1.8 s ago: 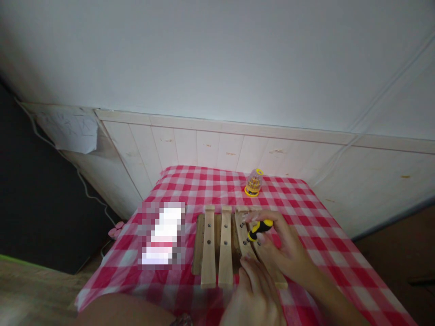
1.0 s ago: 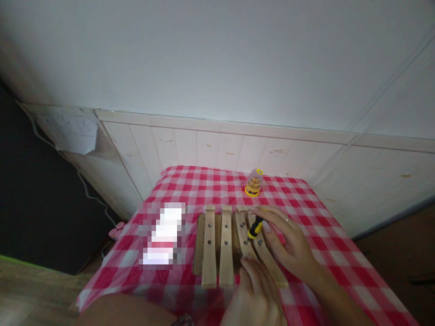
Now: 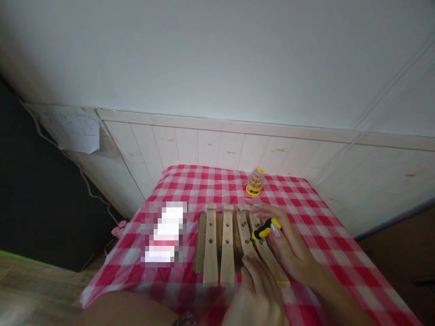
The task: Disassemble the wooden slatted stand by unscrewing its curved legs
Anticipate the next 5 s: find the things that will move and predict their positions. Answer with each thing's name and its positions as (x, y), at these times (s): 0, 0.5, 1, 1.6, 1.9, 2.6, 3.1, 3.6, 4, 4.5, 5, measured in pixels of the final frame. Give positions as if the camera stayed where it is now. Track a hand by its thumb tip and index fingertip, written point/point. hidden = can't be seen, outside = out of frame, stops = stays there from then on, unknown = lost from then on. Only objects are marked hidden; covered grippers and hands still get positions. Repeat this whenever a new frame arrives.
left hand: (267, 285)/(263, 261) (265, 284)/(263, 261) (266, 285)/(263, 261) (268, 286)/(262, 262) (267, 286)/(263, 262) (268, 285)/(262, 261) (267, 287)/(263, 262) (268, 287)/(262, 262) (272, 288)/(262, 261) (269, 286)/(263, 262) (277, 289)/(261, 262)
right hand: (272, 227)/(256, 208) (263, 221)/(263, 203) (264, 225)/(261, 217) (263, 235)/(252, 225) (258, 219)/(253, 203) (264, 223)/(262, 221) (281, 222)/(263, 217) (265, 217)/(263, 203) (269, 218)/(260, 209) (263, 221)/(257, 215) (267, 220)/(256, 206)

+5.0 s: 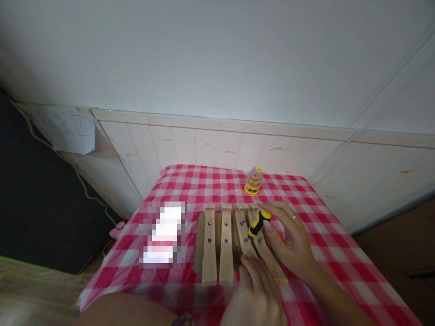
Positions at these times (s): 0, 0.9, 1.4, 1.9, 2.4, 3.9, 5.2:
right hand: (265, 219)/(254, 205) (264, 225)/(257, 215) (268, 214)/(259, 206) (267, 216)/(258, 208) (263, 225)/(253, 217) (267, 221)/(255, 206) (264, 220)/(258, 215)

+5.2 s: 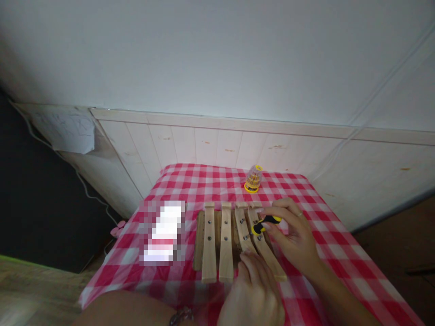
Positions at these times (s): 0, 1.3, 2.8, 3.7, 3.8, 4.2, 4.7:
left hand: (276, 285)/(261, 257) (262, 295)/(257, 248) (212, 264)/(224, 256) stops
right hand: (263, 218)/(257, 212) (269, 218)/(262, 199) (267, 211)/(261, 203) (272, 214)/(261, 200) (272, 216)/(262, 210) (275, 216)/(262, 205) (263, 213)/(261, 206)

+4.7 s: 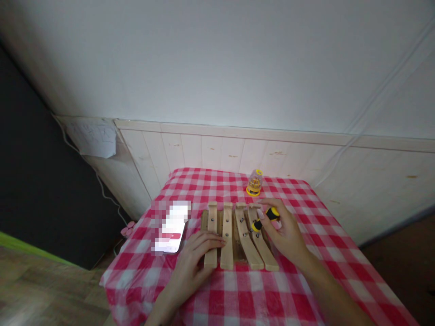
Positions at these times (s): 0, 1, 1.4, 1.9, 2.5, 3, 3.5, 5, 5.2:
yellow and black screwdriver: (264, 219) (265, 207) (244, 200) (235, 205) (237, 207) (237, 208) (232, 207) stops
right hand: (259, 211)/(257, 204) (271, 197)/(269, 190) (247, 197)/(248, 188) (236, 205)/(234, 196) (239, 206)/(237, 198) (240, 208)/(235, 200) (228, 202)/(228, 196) (227, 199)/(218, 192) (224, 198)/(219, 195)

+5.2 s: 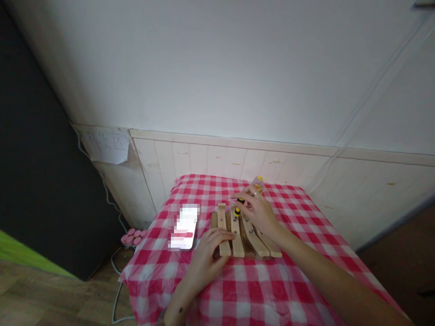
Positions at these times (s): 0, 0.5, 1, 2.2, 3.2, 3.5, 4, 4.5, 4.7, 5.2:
right hand: (234, 199)/(229, 196) (239, 199)/(227, 195) (238, 198)/(228, 191) (233, 197)/(230, 199) (239, 199)/(229, 192) (235, 199)/(232, 202) (235, 199)/(231, 196) (238, 201)/(229, 197) (235, 199)/(235, 202) (238, 197)/(236, 201)

